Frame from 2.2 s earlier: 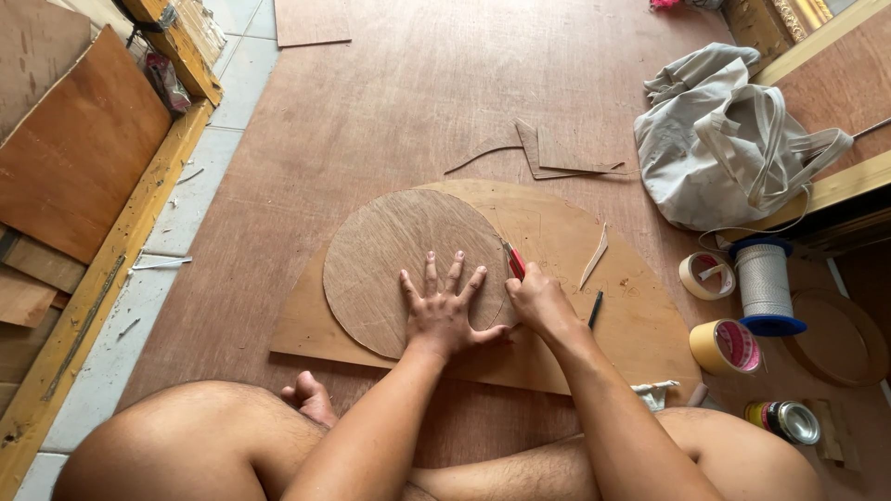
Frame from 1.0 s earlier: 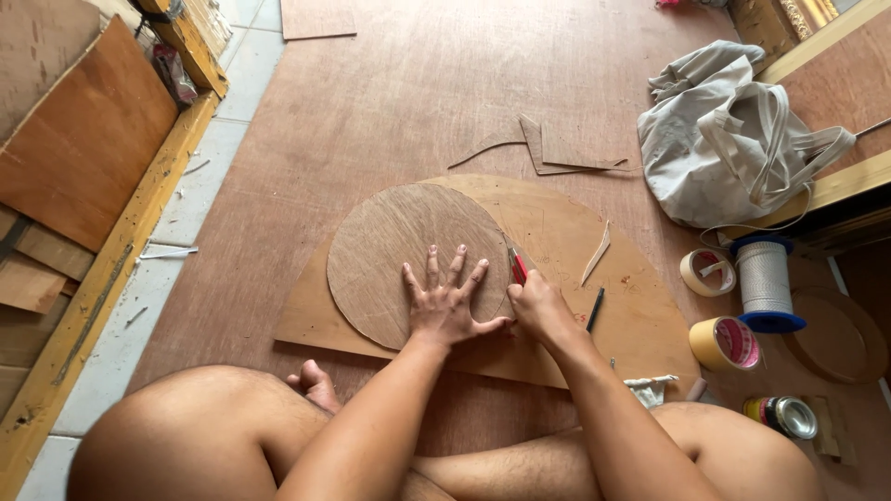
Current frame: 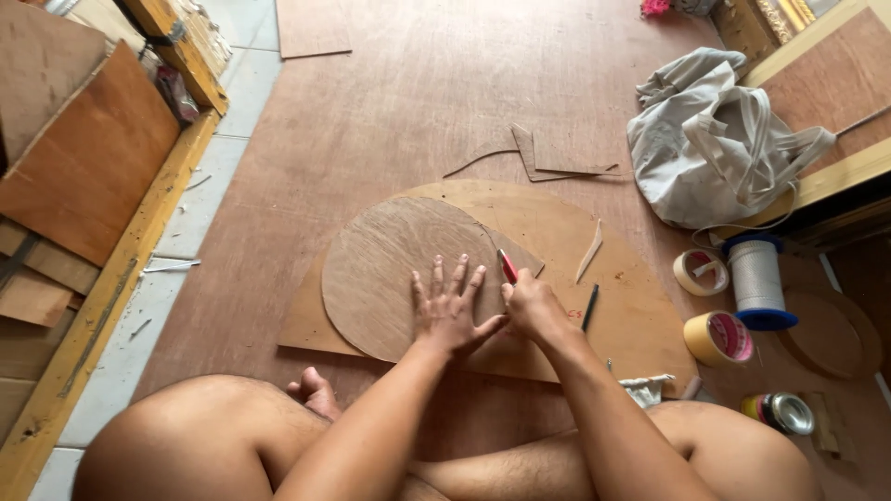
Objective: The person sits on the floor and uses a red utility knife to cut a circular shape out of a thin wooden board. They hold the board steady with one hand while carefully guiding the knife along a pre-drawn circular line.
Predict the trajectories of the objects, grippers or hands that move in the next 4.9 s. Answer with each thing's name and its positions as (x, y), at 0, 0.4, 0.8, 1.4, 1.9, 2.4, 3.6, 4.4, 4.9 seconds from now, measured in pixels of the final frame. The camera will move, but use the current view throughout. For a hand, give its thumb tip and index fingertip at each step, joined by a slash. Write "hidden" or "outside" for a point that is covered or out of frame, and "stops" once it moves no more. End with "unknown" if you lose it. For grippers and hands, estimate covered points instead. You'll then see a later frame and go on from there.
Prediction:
round plywood board: (412, 278) (420, 272) (419, 277) (426, 268) (425, 273) (431, 275) (415, 269) (412, 289) (406, 280)
red utility knife: (508, 269) (512, 257) (517, 277) (521, 271) (519, 259) (528, 281) (514, 285) (583, 259) (553, 255)
left hand: (500, 322)/(483, 271) (496, 323)/(487, 273) (495, 324)/(488, 273) (492, 327)/(493, 278) (502, 320)/(496, 275) (503, 324)/(499, 280) (497, 307)/(485, 264) (433, 284)/(409, 252) (378, 224)/(340, 228)
right hand: (505, 289)/(520, 289) (511, 275)/(523, 275) (517, 299)/(530, 301) (516, 288)/(526, 291) (520, 276)/(536, 276) (523, 301)/(536, 305) (511, 302)/(529, 305) (560, 259)/(560, 265) (541, 247)/(539, 253)

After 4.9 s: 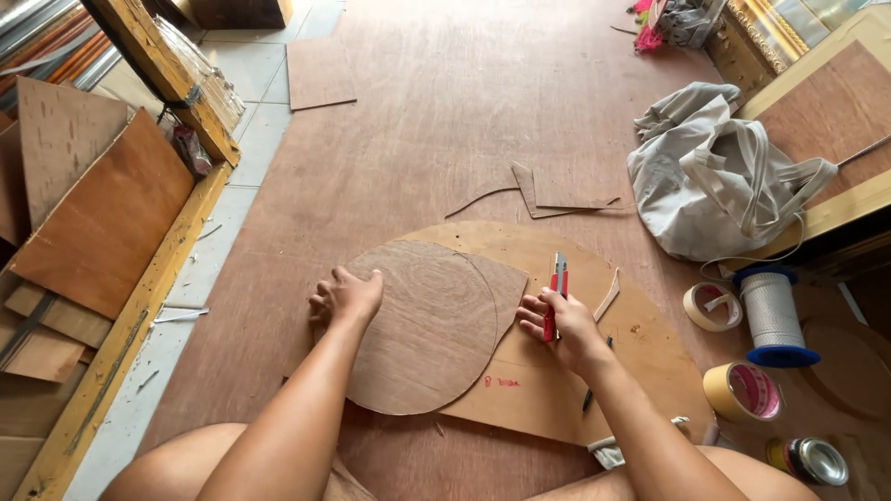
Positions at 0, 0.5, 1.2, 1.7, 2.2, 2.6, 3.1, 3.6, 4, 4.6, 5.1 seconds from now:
round plywood board: (408, 324) (436, 318) (446, 333) (440, 337) (444, 337) (439, 332) (427, 328) (426, 335) stops
red utility knife: (555, 295) (563, 295) (577, 277) (562, 292) (596, 286) (572, 288) (556, 301) (526, 310) (523, 313) (526, 319) (528, 321)
triangular plywood offcut: (508, 288) (540, 275) (547, 283) (533, 288) (595, 225) stops
left hand: (379, 271)/(342, 275) (368, 242)/(358, 263) (410, 267)/(379, 280) (399, 268)/(373, 279) (404, 272)/(376, 280) (388, 253)/(370, 276) (467, 326)/(462, 280) (498, 362)/(500, 316) stops
right hand: (543, 288)/(542, 293) (538, 280)/(545, 292) (548, 299)/(566, 296) (545, 280)/(546, 287) (582, 270)/(585, 277) (550, 280)/(557, 280) (546, 293)/(544, 298) (520, 323)/(530, 327) (525, 328)/(534, 333) (527, 336)/(538, 338) (529, 340)/(541, 340)

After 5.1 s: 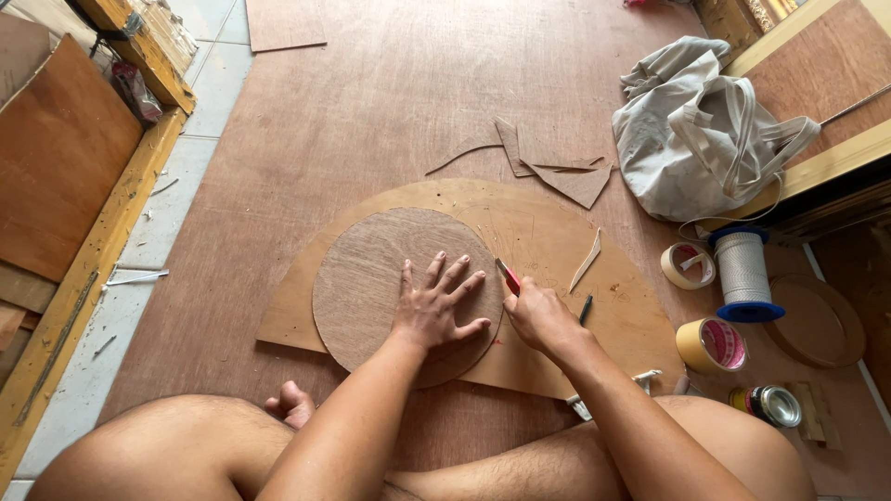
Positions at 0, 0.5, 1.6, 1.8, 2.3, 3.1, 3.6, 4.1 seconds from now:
red utility knife: (511, 280) (511, 285) (538, 285) (514, 279) (512, 282) (532, 295) (507, 282) (505, 281)
left hand: (484, 326)/(483, 275) (483, 325)/(484, 275) (486, 323)/(481, 274) (487, 320)/(479, 271) (489, 320)/(479, 271) (476, 295)/(459, 257) (473, 300)/(470, 259) (482, 301)/(468, 255)
right hand: (513, 298)/(523, 299) (514, 304)/(524, 306) (536, 302)/(543, 311) (511, 297)/(521, 301) (510, 298)/(519, 301) (530, 316)/(537, 321) (505, 295)/(512, 309) (499, 296)/(511, 302)

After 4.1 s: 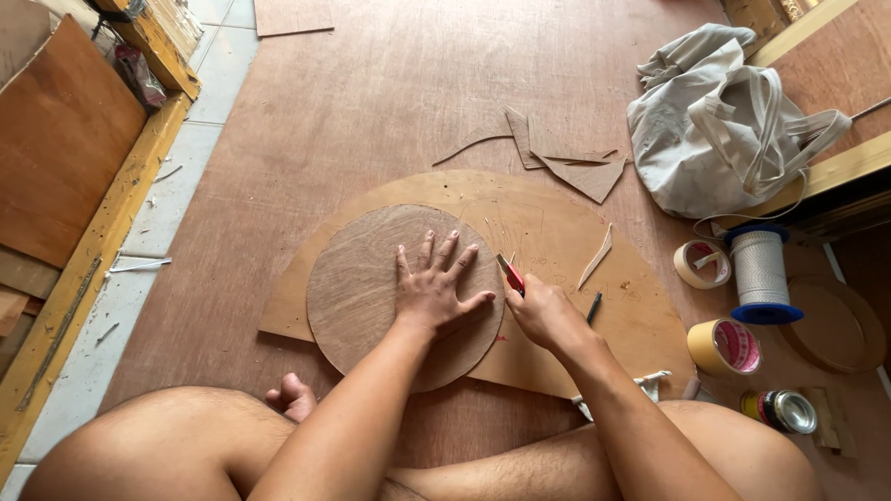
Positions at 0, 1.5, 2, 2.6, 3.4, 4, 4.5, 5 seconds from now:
red utility knife: (512, 277) (519, 297) (513, 274) (514, 283) (514, 271) (513, 279) (514, 290) (521, 267)
left hand: (488, 297)/(475, 249) (485, 284)/(467, 243) (485, 300)/(480, 257) (486, 299)/(479, 258) (484, 300)/(483, 259) (485, 300)/(483, 260) (484, 297)/(481, 260) (486, 302)/(486, 266)
right hand: (506, 292)/(518, 298) (520, 317)/(529, 329) (508, 289)/(519, 296) (511, 300)/(520, 306) (510, 286)/(518, 290) (508, 297)/(518, 303) (515, 309)/(526, 314) (512, 287)/(527, 291)

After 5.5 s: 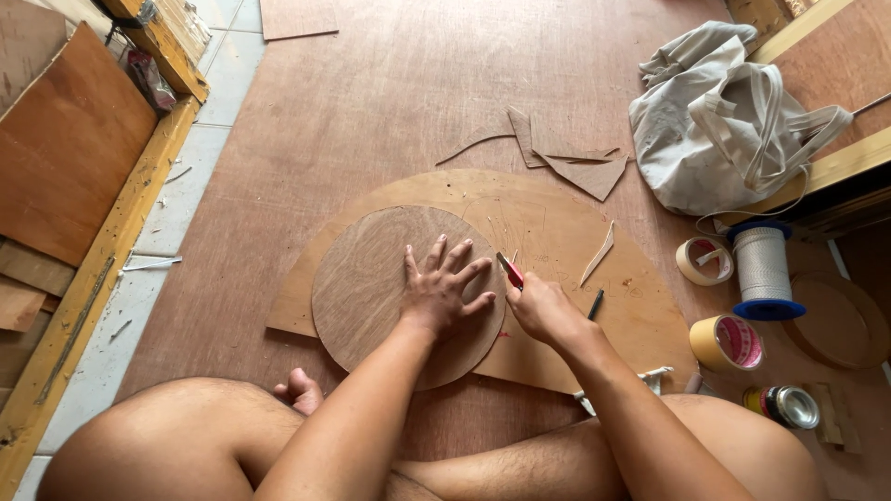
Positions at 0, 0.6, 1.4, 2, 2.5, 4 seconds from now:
red utility knife: (512, 274) (522, 301) (511, 270) (538, 270) (511, 274) (513, 271)
left hand: (489, 298)/(487, 263) (488, 294)/(486, 264) (486, 292)/(480, 258) (488, 289)/(476, 258) (481, 289)/(473, 252) (491, 324)/(488, 268)
right hand: (510, 292)/(520, 297) (523, 322)/(535, 327) (510, 286)/(520, 293) (532, 290)/(545, 299) (508, 290)/(519, 295) (512, 282)/(522, 292)

